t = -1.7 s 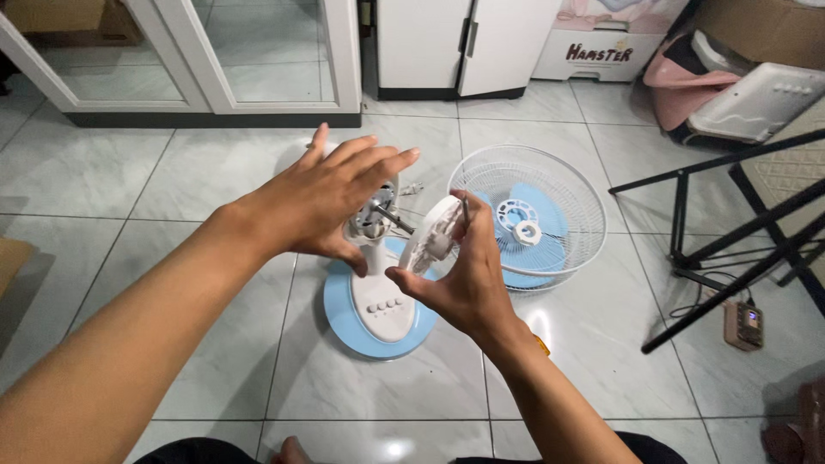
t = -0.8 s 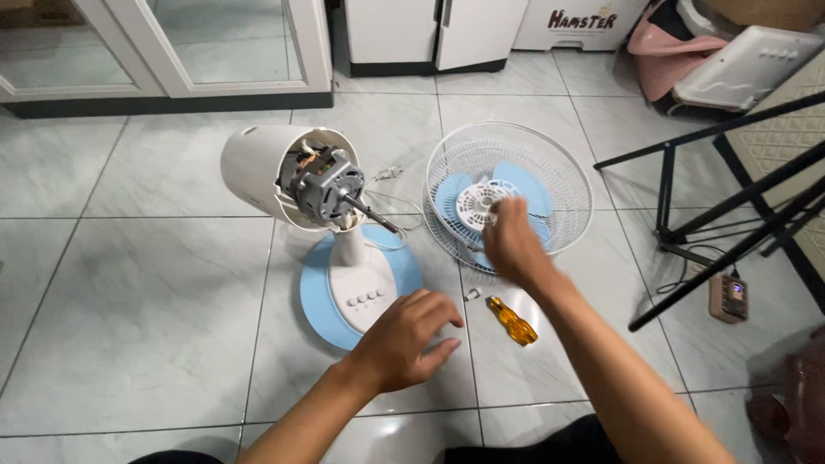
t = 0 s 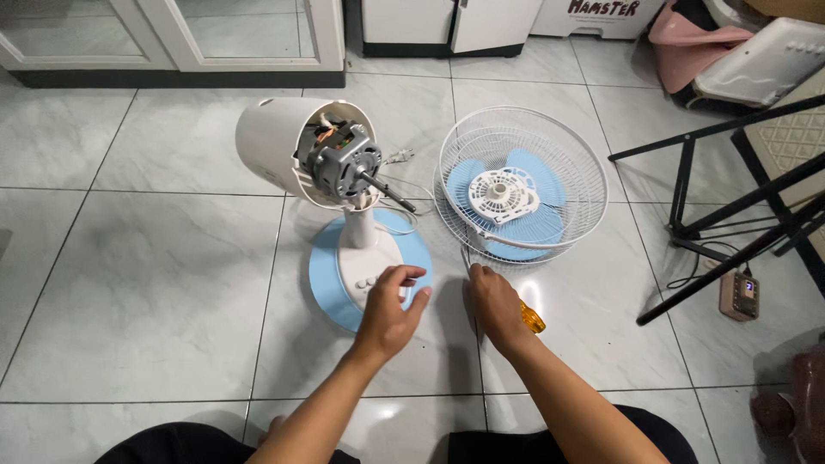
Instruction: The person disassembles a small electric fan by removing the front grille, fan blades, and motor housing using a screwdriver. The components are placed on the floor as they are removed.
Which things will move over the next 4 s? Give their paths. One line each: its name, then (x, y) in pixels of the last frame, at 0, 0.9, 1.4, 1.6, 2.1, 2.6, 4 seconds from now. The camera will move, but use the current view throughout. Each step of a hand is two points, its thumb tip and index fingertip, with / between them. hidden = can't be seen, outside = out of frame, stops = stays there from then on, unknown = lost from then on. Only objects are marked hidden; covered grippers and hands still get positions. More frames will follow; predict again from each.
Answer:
white cup-shaped motor housing: (286, 147) (271, 131) outside (467, 13) (546, 205) (576, 163) (571, 174)
amber screwdriver handle: (530, 317) (530, 317) (530, 317) (530, 317) (530, 317) (530, 317) (520, 297)
metal screwdriver shaft: (468, 263) (475, 286) (480, 301) (480, 301) (480, 301) (480, 301) (471, 268)
left hand: (427, 290)/(421, 273) (242, 93)/(248, 149) outside (466, 30)/(390, 6) (492, 185)/(491, 200) (478, 205)/(482, 215) (466, 308)/(460, 302)
right hand: (470, 285)/(476, 278) (333, 184)/(376, 143) (349, 149)/(408, 66) (500, 123)/(571, 28) (579, 216)/(565, 222) (593, 185)/(603, 163) (504, 312)/(511, 291)

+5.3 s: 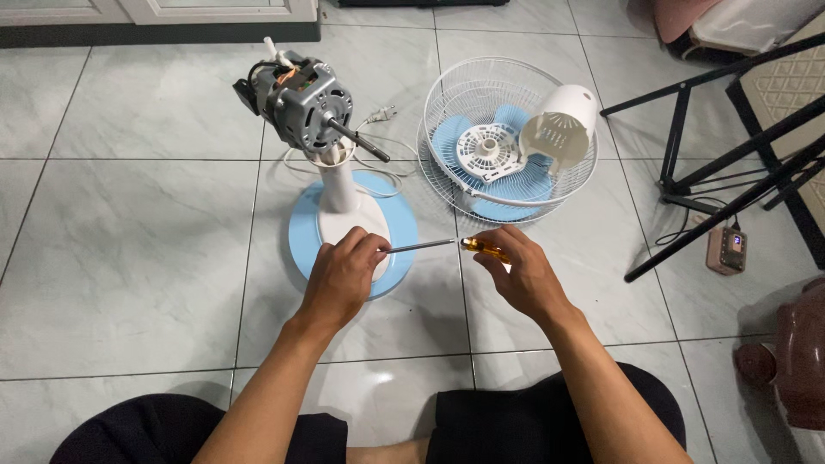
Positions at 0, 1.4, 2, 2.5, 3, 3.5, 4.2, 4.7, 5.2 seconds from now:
fan body with motor and blue base: (336, 184) (336, 184) (336, 184) (336, 184) (336, 184) (329, 181) (326, 194) (320, 184) (316, 183)
amber screwdriver handle: (486, 249) (470, 279) (467, 276) (466, 282) (457, 286) (466, 262) (446, 278) (449, 273) (439, 278)
metal screwdriver shaft: (418, 246) (415, 273) (414, 267) (421, 276) (429, 285) (423, 206) (420, 205) (427, 201) (415, 208)
left hand: (383, 255)/(386, 251) (385, 269)/(385, 271) (386, 267)/(379, 262) (406, 279)/(397, 271) (434, 299)/(416, 282) (358, 165)/(326, 143) (369, 204)/(335, 162) (342, 201)/(332, 173) (349, 202)/(330, 169)
right hand: (476, 258)/(475, 240) (466, 279)/(457, 279) (463, 276)/(456, 274) (461, 270)/(460, 282) (450, 283)/(447, 278) (452, 254)/(444, 234) (432, 258)/(425, 238) (437, 250)/(431, 225) (426, 261)/(421, 239)

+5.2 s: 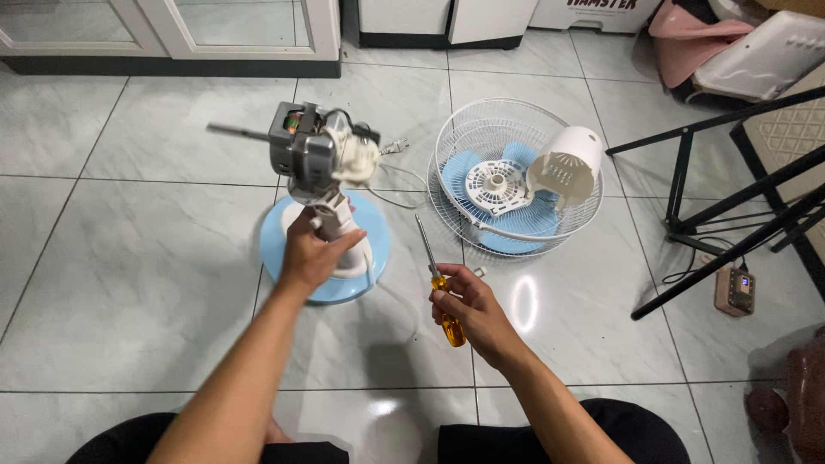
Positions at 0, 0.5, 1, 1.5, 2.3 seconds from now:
fan body with motor and blue base: (333, 217) (326, 217) (319, 227) (307, 226) (307, 227)
amber screwdriver handle: (447, 312) (448, 312) (439, 313) (395, 288) (387, 278)
metal screwdriver shaft: (425, 244) (426, 243) (409, 246) (357, 233) (349, 226)
left hand: (362, 235)/(346, 203) (355, 226)/(323, 212) (332, 247)/(324, 200) (318, 223)/(313, 195) (320, 221)/(316, 204)
right hand: (435, 295)/(430, 272) (434, 295)/(432, 270) (422, 313)/(420, 267) (394, 282)/(380, 255) (391, 266)/(367, 251)

